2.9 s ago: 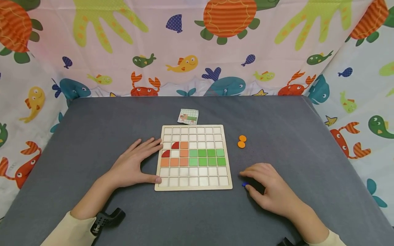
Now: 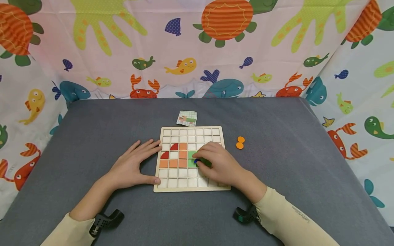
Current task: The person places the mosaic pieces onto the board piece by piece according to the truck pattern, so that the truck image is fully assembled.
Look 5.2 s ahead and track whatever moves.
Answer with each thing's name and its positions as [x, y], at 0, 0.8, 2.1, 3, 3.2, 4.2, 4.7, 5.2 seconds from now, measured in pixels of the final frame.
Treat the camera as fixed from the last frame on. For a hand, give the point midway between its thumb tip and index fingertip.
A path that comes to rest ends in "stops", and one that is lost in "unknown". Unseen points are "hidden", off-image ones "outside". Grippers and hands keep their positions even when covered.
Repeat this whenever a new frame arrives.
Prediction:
blue semicircle mosaic piece: [196, 161] [176, 157] stops
orange round mosaic piece: [239, 146] [239, 146] [239, 146] hidden hidden [240, 146] [232, 150] [215, 166]
right hand: [196, 161] [176, 155] [181, 156] [214, 152] [224, 151] [239, 147] [231, 151] [215, 167]

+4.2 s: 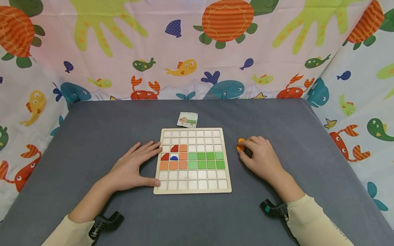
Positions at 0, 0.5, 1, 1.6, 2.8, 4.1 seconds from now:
orange round mosaic piece: [241, 148] [232, 151] [216, 168] [212, 173] stops
right hand: [240, 149] [231, 152] [215, 168] [213, 172] [229, 148] [239, 141]

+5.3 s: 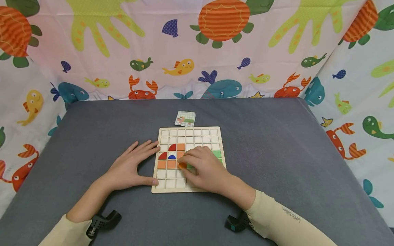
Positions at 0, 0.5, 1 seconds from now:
orange round mosaic piece: [182, 165] [171, 173] [171, 173]
right hand: [182, 166] [170, 174] [170, 174]

